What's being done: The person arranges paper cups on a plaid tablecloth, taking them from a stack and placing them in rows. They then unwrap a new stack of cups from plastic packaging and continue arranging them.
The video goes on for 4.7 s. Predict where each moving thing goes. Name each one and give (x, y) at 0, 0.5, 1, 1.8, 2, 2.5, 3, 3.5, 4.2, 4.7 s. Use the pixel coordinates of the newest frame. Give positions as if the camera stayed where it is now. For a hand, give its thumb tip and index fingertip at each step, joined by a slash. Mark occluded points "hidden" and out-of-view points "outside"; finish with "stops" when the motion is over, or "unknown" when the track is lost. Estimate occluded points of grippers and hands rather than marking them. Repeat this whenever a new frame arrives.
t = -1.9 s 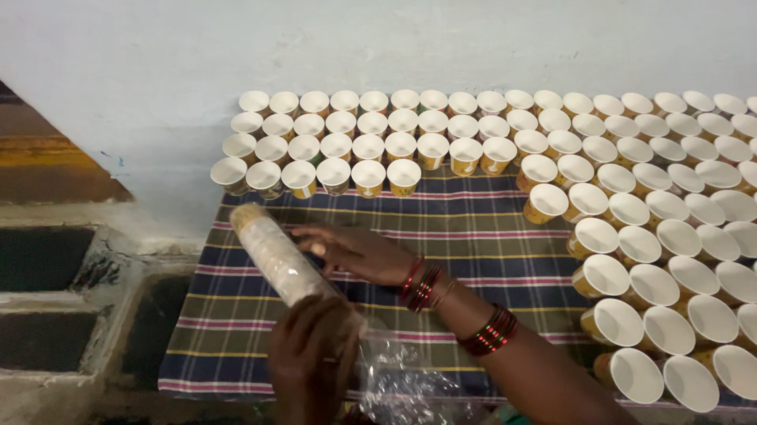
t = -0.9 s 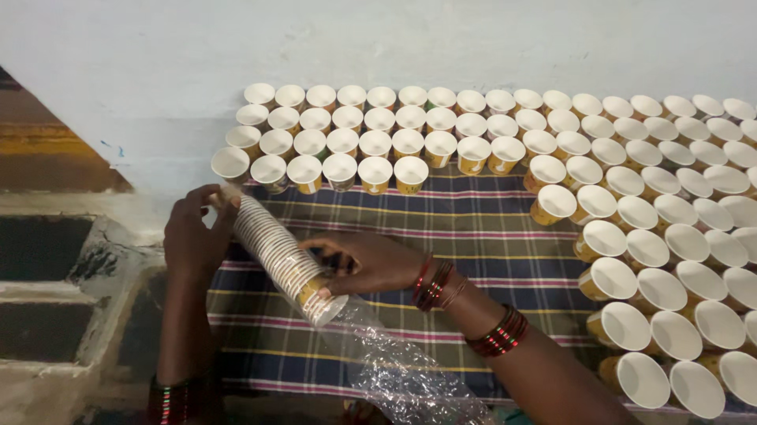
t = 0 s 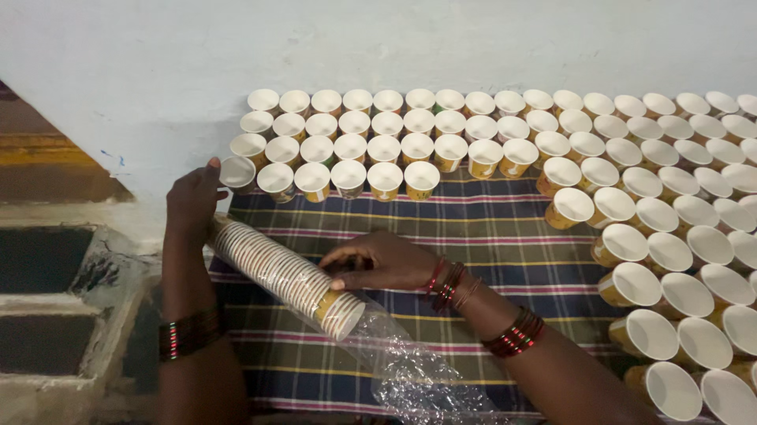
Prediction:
stack of paper cups: (285, 275) (286, 275) (286, 277) (287, 279) (290, 280) (300, 273) (301, 254) (257, 287) (257, 279) (263, 278)
clear plastic sleeve: (374, 334) (375, 335) (374, 336) (375, 338) (376, 345) (388, 327) (418, 281) (386, 248) (390, 233) (398, 228)
left hand: (216, 159)/(222, 170) (230, 169)/(224, 182) (230, 170)/(221, 186) (241, 147)/(234, 145) (269, 156)/(261, 150) (284, 166)/(278, 158) (342, 268)/(353, 224) (342, 282)/(342, 245) (335, 271)/(343, 241) (340, 278)/(348, 242)
right hand: (334, 287)/(322, 267) (333, 287)/(323, 268) (333, 288)/(323, 269) (341, 301)/(322, 261) (364, 332)/(320, 254) (373, 303)/(332, 255) (399, 247)/(364, 243) (395, 228)/(370, 201) (415, 229)/(406, 216) (416, 203)/(416, 208)

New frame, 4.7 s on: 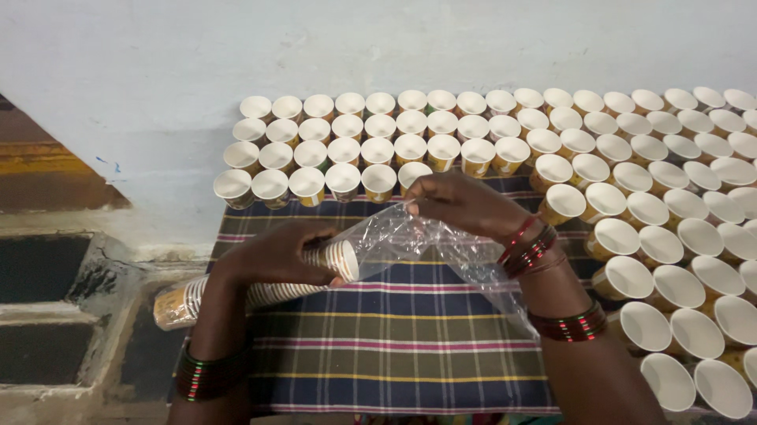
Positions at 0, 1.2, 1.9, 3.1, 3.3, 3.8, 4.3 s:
stack of paper cups: (257, 287) (253, 265) (274, 287) (274, 273) (278, 277) (287, 277) (295, 271)
clear plastic sleeve: (393, 230) (384, 224) (404, 267) (412, 245) (403, 255) (399, 263) (403, 266)
left hand: (336, 283)/(342, 247) (347, 255)/(344, 204) (361, 301)/(364, 230) (358, 275)/(357, 227) (328, 238)/(319, 202) (193, 298)/(181, 279) (195, 280)/(184, 266)
right hand: (410, 206)/(410, 210) (403, 215)/(394, 216) (407, 250)/(403, 249) (423, 209)/(417, 199) (387, 243)/(380, 214) (384, 274)/(368, 238) (392, 270)/(370, 237)

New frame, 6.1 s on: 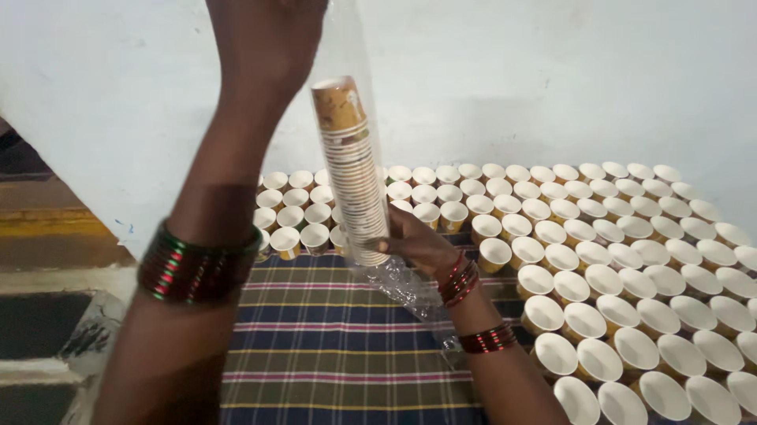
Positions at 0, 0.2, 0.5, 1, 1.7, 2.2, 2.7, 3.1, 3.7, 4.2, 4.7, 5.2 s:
stack of paper cups: (354, 174) (360, 183) (364, 183) (353, 186) (344, 195) (363, 189) (350, 191) (355, 220) (367, 227) (370, 228) (381, 237) (380, 251)
clear plastic sleeve: (357, 183) (363, 182) (364, 173) (354, 171) (341, 171) (359, 165) (340, 150) (334, 162) (359, 157) (350, 147) (367, 157) (359, 159)
right hand: (374, 247)/(358, 206) (367, 251)/(356, 218) (368, 249)/(359, 218) (377, 249)/(362, 206) (366, 262)/(348, 224) (374, 250)/(358, 218) (378, 256)/(355, 218) (370, 265)/(349, 229) (379, 250)/(364, 213) (383, 235)/(371, 199) (393, 233)/(376, 191) (396, 223)/(380, 184)

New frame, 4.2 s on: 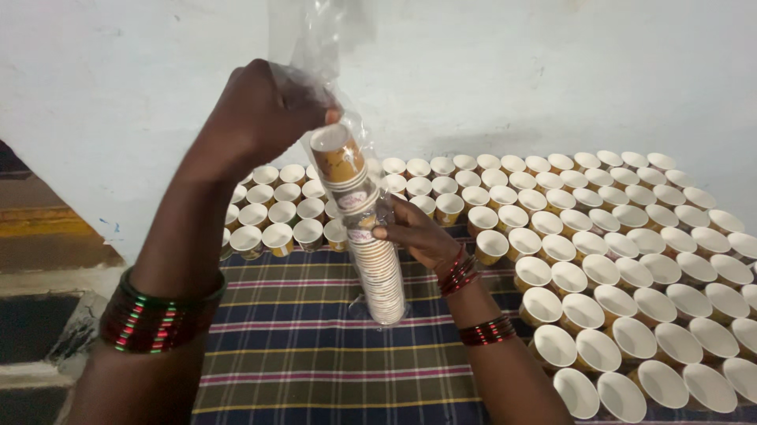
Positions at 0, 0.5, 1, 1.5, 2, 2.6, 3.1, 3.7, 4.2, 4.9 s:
stack of paper cups: (363, 224) (374, 234) (374, 247) (379, 251) stops
clear plastic sleeve: (341, 142) (358, 152) (350, 154) (357, 147) (353, 132) (358, 152) (331, 131) (363, 153) (332, 139) (347, 148)
left hand: (331, 110)/(329, 107) (339, 116)/(320, 102) (369, 163)/(333, 139) (374, 121)/(328, 126) (381, 166)/(348, 93) (358, 167)/(353, 165) (364, 147)/(346, 156) (372, 198)/(356, 183) (366, 162)/(344, 148) (375, 175)/(352, 150)
right hand: (376, 231)/(364, 195) (386, 229)/(369, 187) (389, 219)/(372, 180) (382, 231)/(366, 186) (387, 220)/(371, 185) (378, 250)/(365, 198) (386, 235)/(366, 191) (393, 225)/(376, 190) (398, 228)/(373, 188) (386, 231)/(373, 192)

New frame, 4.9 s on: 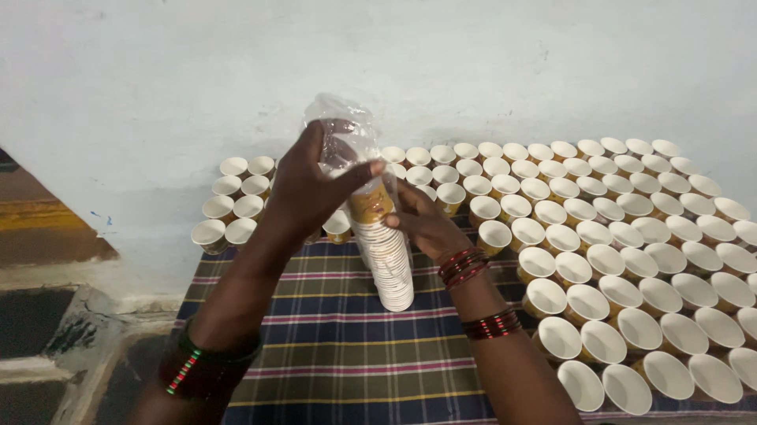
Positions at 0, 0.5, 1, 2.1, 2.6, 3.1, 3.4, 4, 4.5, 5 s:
stack of paper cups: (383, 242) (384, 243) (386, 243) (386, 241) (387, 241) (381, 239) (382, 234) (334, 266) (310, 296) (306, 296)
clear plastic sleeve: (343, 136) (334, 136) (298, 129) (241, 130) (169, 165) hidden hidden hidden hidden hidden
left hand: (372, 163)/(349, 137) (365, 166)/(355, 162) (331, 141)/(322, 166) (272, 117)/(279, 124) (256, 230)/(238, 197) (255, 313)/(226, 278) (268, 317)/(237, 282) (254, 277)/(232, 246) (259, 290)/(234, 273) (375, 307)/(375, 264)
right hand: (386, 221)/(373, 180) (399, 215)/(376, 173) (403, 215)/(378, 172) (382, 220)/(372, 173) (382, 218)/(371, 176) (376, 215)/(364, 175) (377, 212)/(364, 172) (319, 275)/(308, 223) (321, 273)/(309, 242) (366, 242)/(359, 221)

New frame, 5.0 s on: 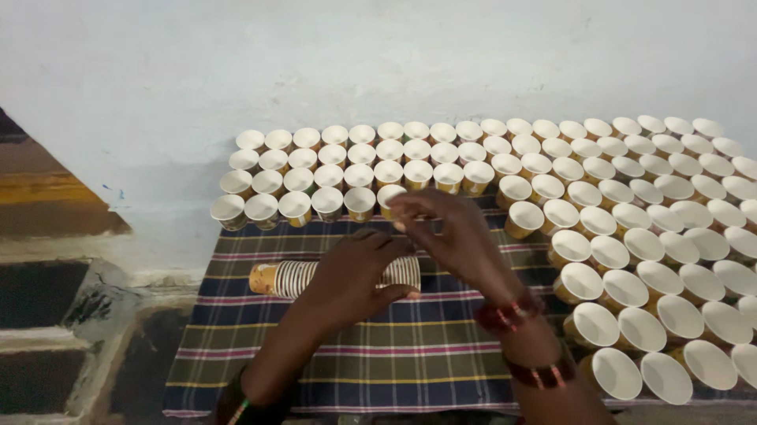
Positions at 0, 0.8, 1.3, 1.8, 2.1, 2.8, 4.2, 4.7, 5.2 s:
stack of paper cups: (335, 279) (320, 278) (324, 276) (317, 274) stops
yellow paper cup: hidden hidden (415, 260) (423, 227) (415, 186) (411, 196) stops
left hand: (406, 291)/(405, 246) (408, 288)/(397, 258) (409, 281)/(401, 250) (408, 280)/(397, 242) (407, 279)/(393, 243) (410, 280)/(392, 246) (405, 269)/(388, 238) stops
right hand: (398, 224)/(391, 202) (413, 281)/(414, 277) (428, 265)/(428, 256) (438, 236)/(439, 225) (425, 197)/(425, 191) (419, 204)/(418, 198) (407, 257)/(408, 257) (460, 210)/(461, 204) (459, 206)/(458, 201)

